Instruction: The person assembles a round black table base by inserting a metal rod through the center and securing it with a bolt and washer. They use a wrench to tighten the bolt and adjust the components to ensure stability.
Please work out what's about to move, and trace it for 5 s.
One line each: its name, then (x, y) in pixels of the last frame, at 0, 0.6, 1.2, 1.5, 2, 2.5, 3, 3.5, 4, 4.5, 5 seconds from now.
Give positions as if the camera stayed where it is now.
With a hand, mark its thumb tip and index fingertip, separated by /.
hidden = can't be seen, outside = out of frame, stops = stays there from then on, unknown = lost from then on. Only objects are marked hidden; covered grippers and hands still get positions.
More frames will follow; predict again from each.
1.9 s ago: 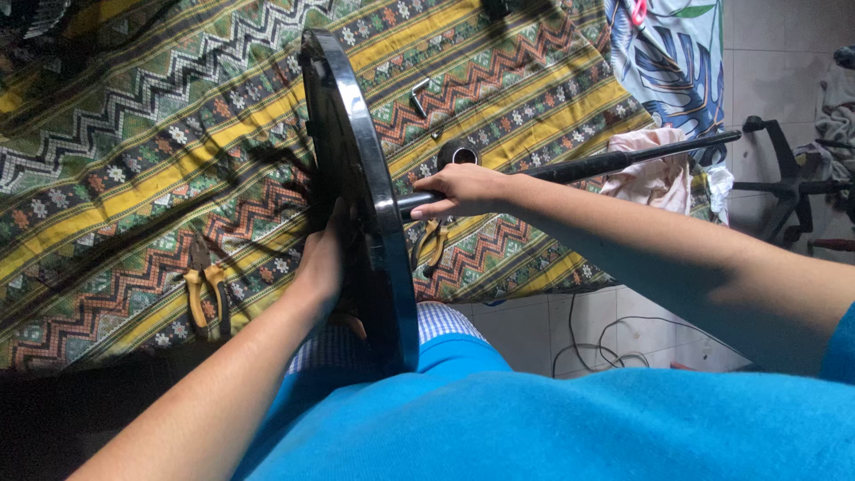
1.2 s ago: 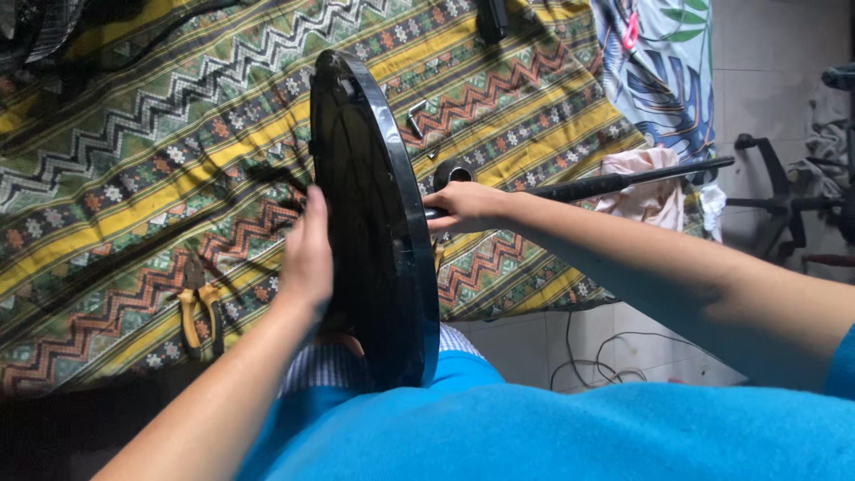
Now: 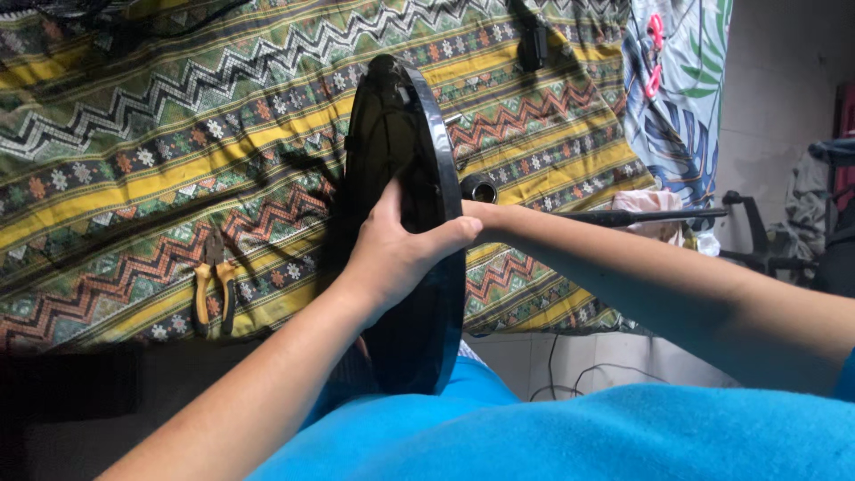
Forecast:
long black metal rod: (584, 218) (592, 214) (536, 221) (505, 213) (599, 214) (606, 222) (601, 233) (590, 228) (578, 215) (588, 225) (605, 239)
L-shaped silver bolt: (453, 120) hidden hidden hidden hidden (504, 34) (383, 139) (315, 198) (272, 237) (289, 261) (364, 227)
left hand: (473, 225)/(436, 174) (483, 229)/(439, 173) (489, 228)/(431, 164) (484, 224)/(425, 159) (485, 225)/(429, 163) (488, 219)/(419, 162) (468, 208)/(400, 173) (280, 244)/(273, 223) (237, 273)/(246, 257) (287, 245)/(285, 235) (351, 232)/(357, 218)
right hand: (418, 243)/(402, 232) (447, 234)/(436, 224) (445, 155)/(439, 143) (432, 158)/(429, 157) (455, 135)/(457, 135) (499, 85)/(480, 66) (420, 106)/(409, 106) (436, 104)/(417, 90) (434, 102)/(414, 86) (435, 99)/(419, 81) (443, 101)/(427, 87)

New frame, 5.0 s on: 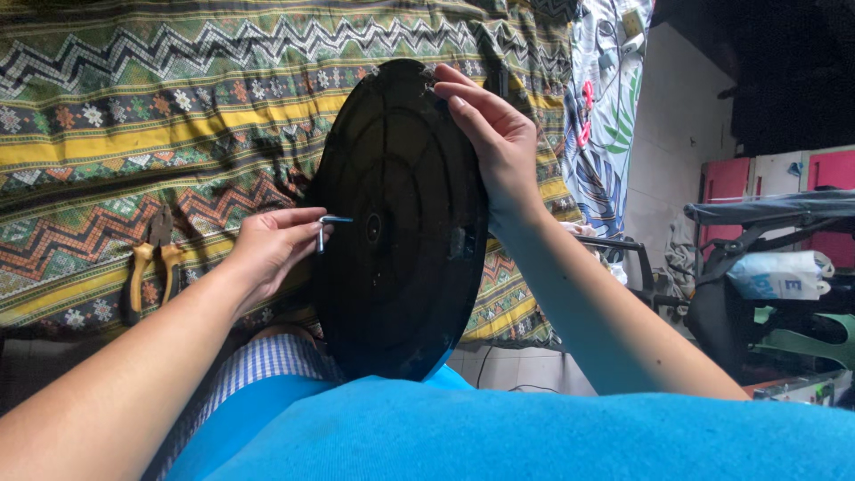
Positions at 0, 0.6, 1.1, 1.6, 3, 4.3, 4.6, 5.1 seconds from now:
L-shaped silver bolt: (325, 223) (330, 219) (331, 218) (343, 215) (359, 225) (356, 225) (364, 225) (347, 215)
left hand: (318, 223)/(325, 211) (329, 228)/(328, 201) (333, 228)/(330, 203) (341, 222)/(344, 236) (355, 215)/(353, 232) (349, 225)/(350, 222) (356, 233)/(355, 227) (329, 214)/(331, 216)

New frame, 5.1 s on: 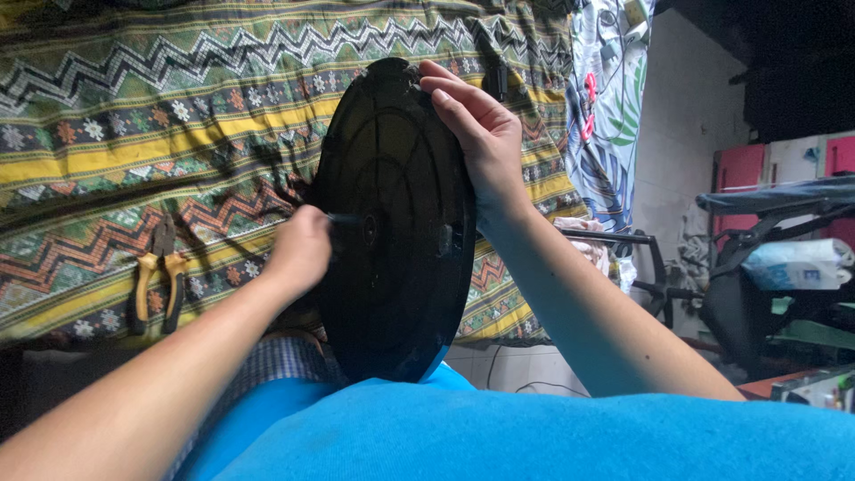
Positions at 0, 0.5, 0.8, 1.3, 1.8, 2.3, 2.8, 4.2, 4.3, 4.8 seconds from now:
round black base: (394, 223) (380, 222) (374, 210) (373, 204) (352, 211) (353, 214) (352, 210) (370, 204) (381, 207) (392, 208)
long black metal rod: (565, 232) (549, 229) (559, 213) (536, 215) (528, 213) (536, 236) (556, 222) (562, 189) (553, 182) (566, 218)
L-shaped silver bolt: (343, 219) (332, 144) (337, 167) (339, 166) hidden hidden hidden hidden hidden hidden
left hand: (325, 219)/(327, 220) (390, 174)/(363, 166) (434, 227)/(365, 173) (421, 228)/(378, 179) (404, 225)/(374, 195) (411, 229)/(376, 202) (400, 227)/(376, 201) (378, 213)/(383, 235) (396, 218)/(397, 241) (406, 227)/(406, 243)
right hand: (441, 99)/(426, 86) (429, 76)/(421, 67) (403, 144)/(401, 148) (427, 241)/(421, 208) (431, 230)/(421, 206) (425, 246)/(418, 221) (431, 239)/(414, 213) (432, 225)/(443, 210) (439, 218)/(429, 208) (425, 234)/(412, 218)

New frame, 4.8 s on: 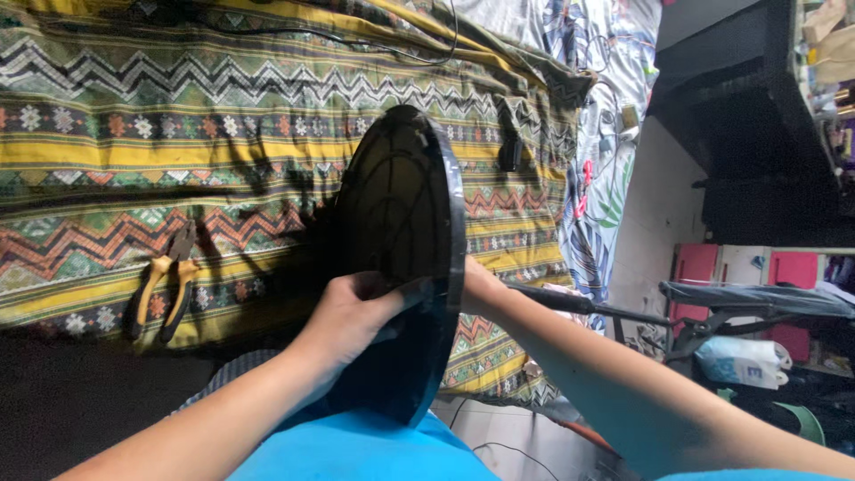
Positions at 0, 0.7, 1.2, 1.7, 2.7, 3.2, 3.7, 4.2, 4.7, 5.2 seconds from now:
long black metal rod: (554, 299) (556, 304) (559, 276) (554, 284) (554, 283) (557, 284) (557, 280) (560, 278) (556, 286) (554, 287)
L-shaped silver bolt: hidden (339, 269) (353, 265) (355, 266) (359, 270) (363, 269) (362, 269) (360, 266) (358, 263) hidden
left hand: (416, 290)/(411, 304) (328, 262)/(324, 253) (335, 260)/(343, 256) (341, 262)/(346, 263) (356, 284)/(358, 260) (361, 269)/(350, 265) (363, 274)/(357, 279) (359, 274)/(370, 260) (350, 266)/(339, 248) (351, 271)/(354, 257)
right hand: (420, 292)/(410, 274) (428, 297)/(421, 285) (438, 280)/(438, 277) (440, 286)/(437, 280) (439, 278)/(436, 276) (437, 279)/(440, 283) (438, 277)/(438, 280) (433, 279)/(435, 277) (429, 287)/(434, 275) (431, 286)/(434, 280)

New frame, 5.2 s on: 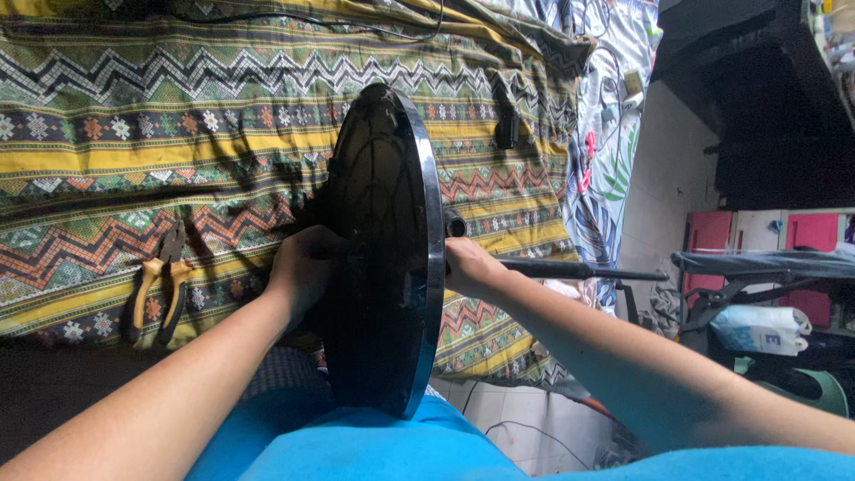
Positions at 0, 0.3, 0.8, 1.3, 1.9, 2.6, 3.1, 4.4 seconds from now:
L-shaped silver bolt: hidden hidden hidden (345, 265) hidden hidden (348, 260) (344, 241)
left hand: (343, 262)/(345, 247) (344, 263)/(354, 256) (359, 263)/(359, 258) (342, 267)/(347, 252) (347, 249)/(355, 253) (349, 262)/(357, 250) (348, 242)/(355, 267) (348, 254)/(345, 250)
right hand: (426, 273)/(429, 268) (424, 275)/(424, 257) (431, 278)/(427, 262) (438, 281)/(421, 258) (438, 280)/(420, 260) (437, 289)/(417, 265) (437, 287)/(411, 259) (438, 287)/(419, 266)

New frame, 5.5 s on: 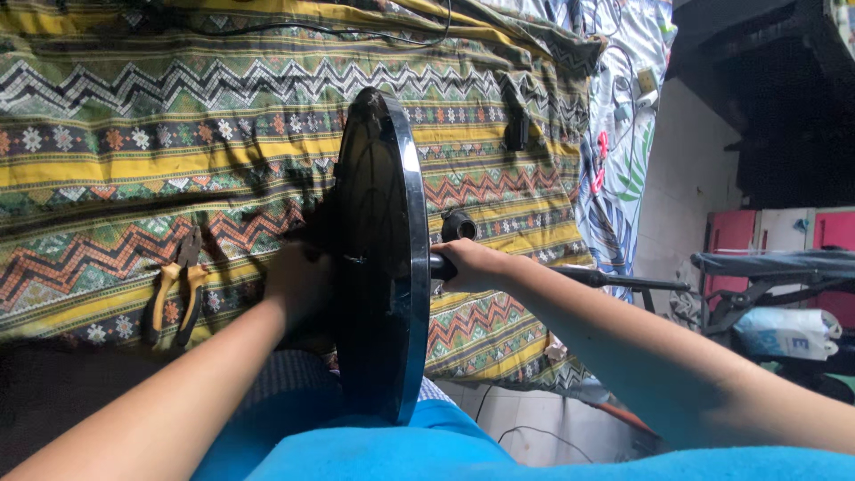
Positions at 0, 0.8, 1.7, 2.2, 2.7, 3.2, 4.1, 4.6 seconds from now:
left hand: (334, 261)/(328, 257) (345, 267)/(349, 243) (337, 242)/(342, 248) (351, 270)/(356, 260) (350, 273)/(352, 265) (351, 253)/(344, 254) (354, 308)/(359, 296) (343, 279)/(347, 269)

